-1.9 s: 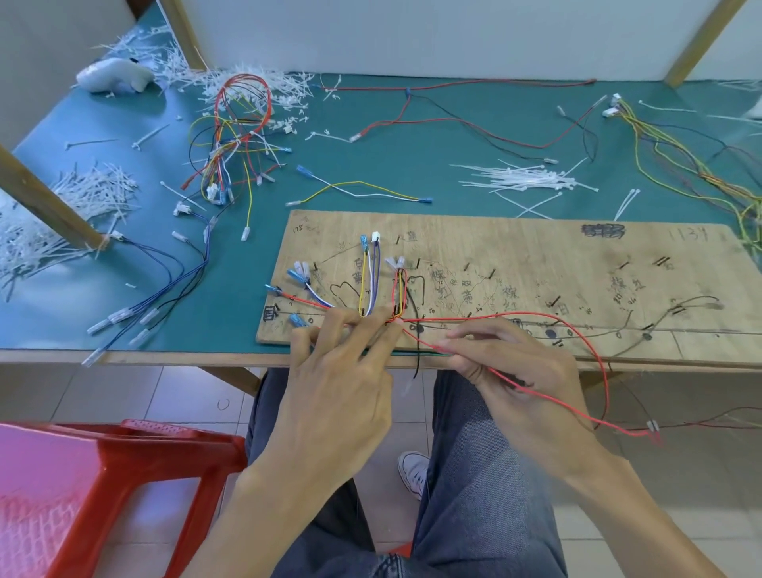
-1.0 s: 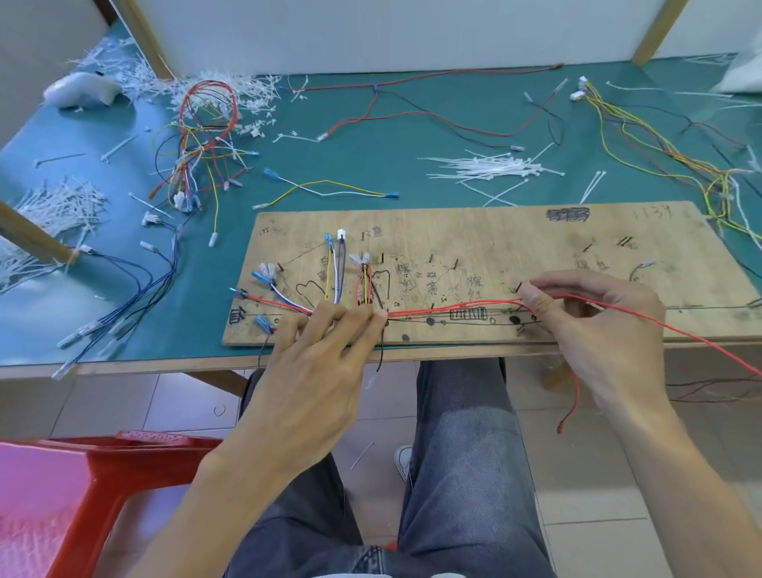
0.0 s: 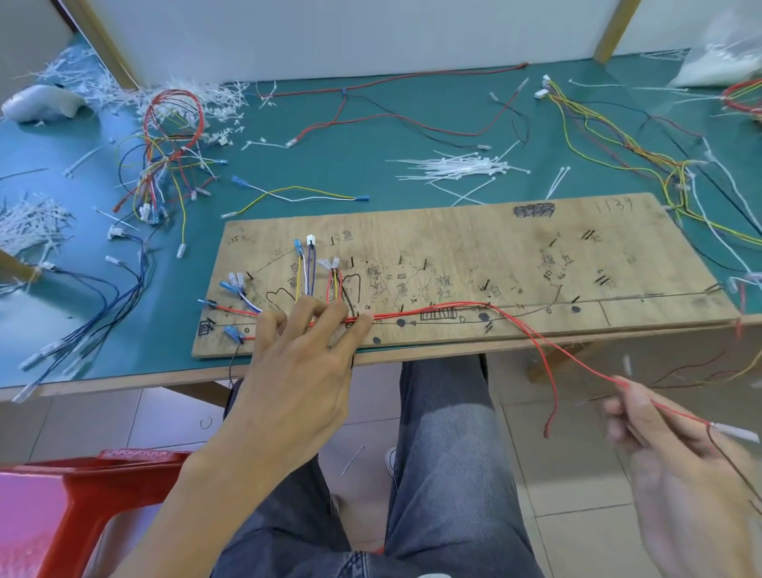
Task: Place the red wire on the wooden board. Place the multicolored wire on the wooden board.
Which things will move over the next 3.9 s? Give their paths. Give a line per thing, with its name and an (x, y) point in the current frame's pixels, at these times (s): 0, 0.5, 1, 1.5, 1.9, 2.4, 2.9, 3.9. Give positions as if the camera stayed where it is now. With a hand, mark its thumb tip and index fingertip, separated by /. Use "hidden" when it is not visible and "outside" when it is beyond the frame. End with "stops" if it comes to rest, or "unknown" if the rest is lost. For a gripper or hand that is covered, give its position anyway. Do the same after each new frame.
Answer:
multicolored wire with white connector: (637, 153) (637, 153) (637, 153) (637, 153) (637, 153) (637, 153) (637, 153) (658, 139)
left hand: (336, 361)/(359, 318) (335, 368)/(359, 320) (332, 368)/(360, 320) (333, 369)/(357, 318) (338, 365)/(358, 319) (352, 339)/(369, 325) (506, 268)/(492, 247) (506, 265)/(491, 248)
right hand: (638, 400)/(616, 387) (491, 305)/(489, 297) (493, 329)/(495, 328) (493, 299)/(490, 302) (537, 359)/(514, 340) (516, 342)/(516, 330) (586, 145)/(582, 155) outside/(613, 12)

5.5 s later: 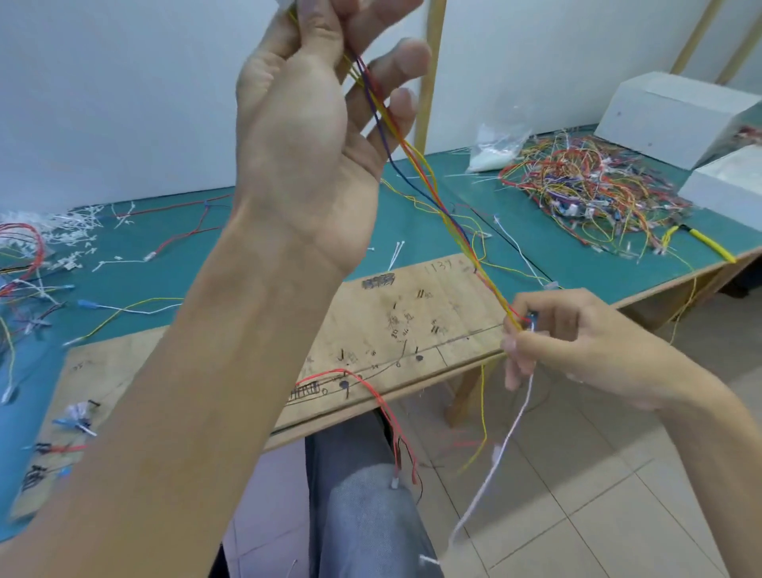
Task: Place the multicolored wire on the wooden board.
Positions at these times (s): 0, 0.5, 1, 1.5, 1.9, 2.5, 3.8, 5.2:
multicolored wire with white connector: hidden hidden hidden hidden hidden outside (36, 472) (127, 450)

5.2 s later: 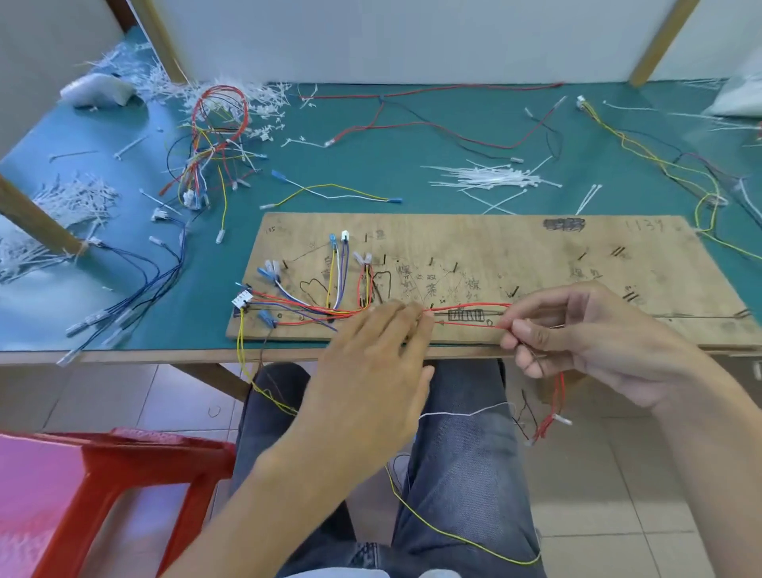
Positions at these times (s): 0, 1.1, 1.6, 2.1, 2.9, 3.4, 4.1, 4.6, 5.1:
left hand: (427, 367)/(423, 316) (431, 359)/(424, 308) (427, 358)/(427, 307) (426, 358)/(425, 309) (424, 366)/(423, 309) (440, 360)/(427, 313) (425, 359)/(426, 312) (403, 360)/(419, 313) (400, 372)/(413, 336)
right hand: (515, 335)/(502, 334) (460, 270)/(461, 266) (449, 265)/(448, 269) (455, 303)/(452, 284) (449, 374)/(440, 375) (525, 347)/(524, 336) (557, 331)/(545, 326) (440, 347)/(438, 354) (423, 346)/(420, 339)

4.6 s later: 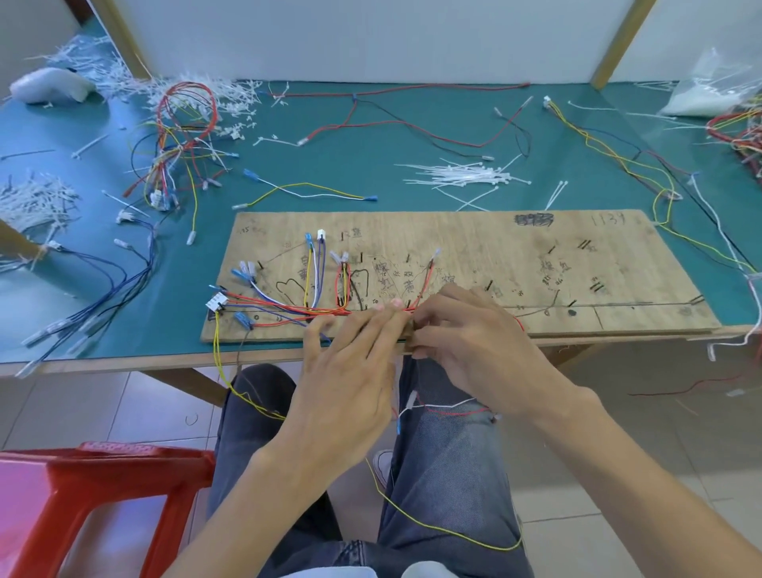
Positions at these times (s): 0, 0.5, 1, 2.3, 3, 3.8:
multicolored wire with white connector: (316, 313) (314, 312) (324, 312) (324, 314) (341, 312) (343, 312)
left hand: (382, 356)/(396, 310) (379, 368)/(391, 332) (382, 393)/(392, 380) (344, 240)/(346, 243) (346, 258)/(357, 257) (373, 267)/(352, 258)
right hand: (418, 341)/(416, 349) (401, 342)/(399, 335) (400, 343)/(401, 334) (406, 310)/(400, 298) (348, 354)/(370, 352) (395, 338)/(406, 355)

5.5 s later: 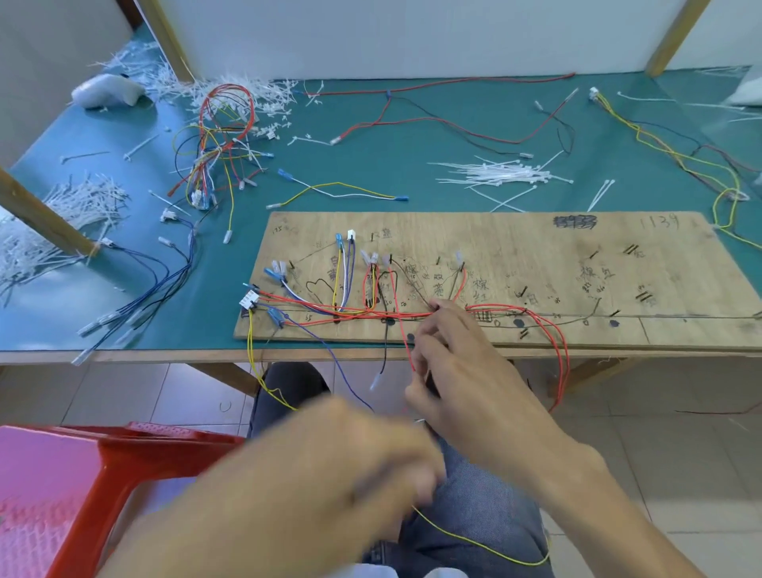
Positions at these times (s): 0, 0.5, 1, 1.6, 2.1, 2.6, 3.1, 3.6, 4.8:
multicolored wire with white connector: (363, 315) (385, 314) (330, 308) (340, 313) (341, 314) (346, 317) (342, 319) (336, 321) (396, 326)
left hand: (412, 388)/(408, 407) (388, 247)/(391, 250) (411, 328)/(424, 301) (425, 334)/(428, 325) (428, 324)/(431, 314) (422, 337)/(429, 325) (420, 344)/(426, 330) (419, 348)/(428, 336) (372, 324)/(415, 294)
right hand: (419, 377)/(424, 377) (443, 365)/(449, 370) (518, 344)/(521, 355) (533, 312)/(536, 318) (547, 349)/(544, 350) (528, 334)/(512, 316) (428, 407)/(428, 401) (357, 414)/(339, 405) (426, 396)/(420, 378)

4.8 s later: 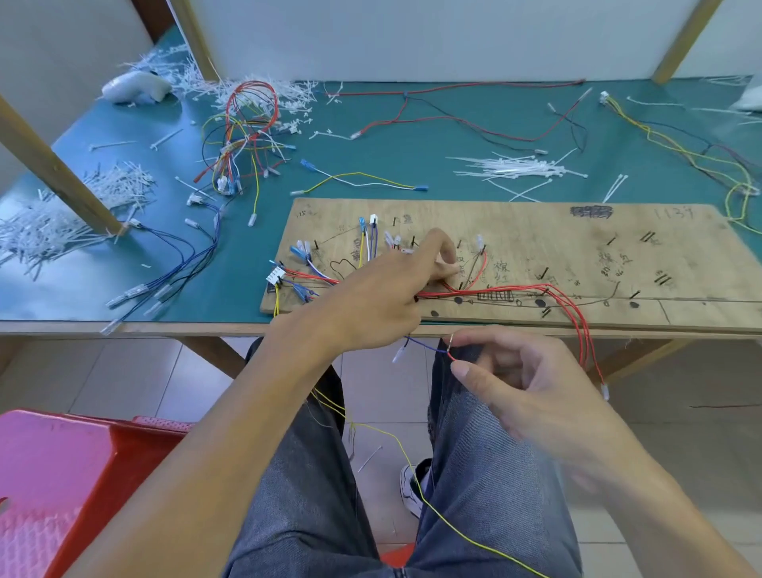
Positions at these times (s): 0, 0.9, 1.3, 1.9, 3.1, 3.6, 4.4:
multicolored wire with white connector: (423, 298) (385, 289) (383, 287) (377, 287) (370, 276) (368, 281) (322, 279)
left hand: (398, 298)/(440, 270) (336, 346)/(360, 297) (343, 342)/(364, 289) (347, 337)/(361, 289) (345, 356)/(360, 289) (333, 234)/(327, 231) (318, 237)/(319, 237)
right hand: (455, 364)/(449, 345) (451, 291)/(455, 301) (443, 276)/(456, 279) (438, 258)/(437, 259) (358, 219)/(375, 215) (370, 216)/(372, 213) (313, 258)/(356, 266)

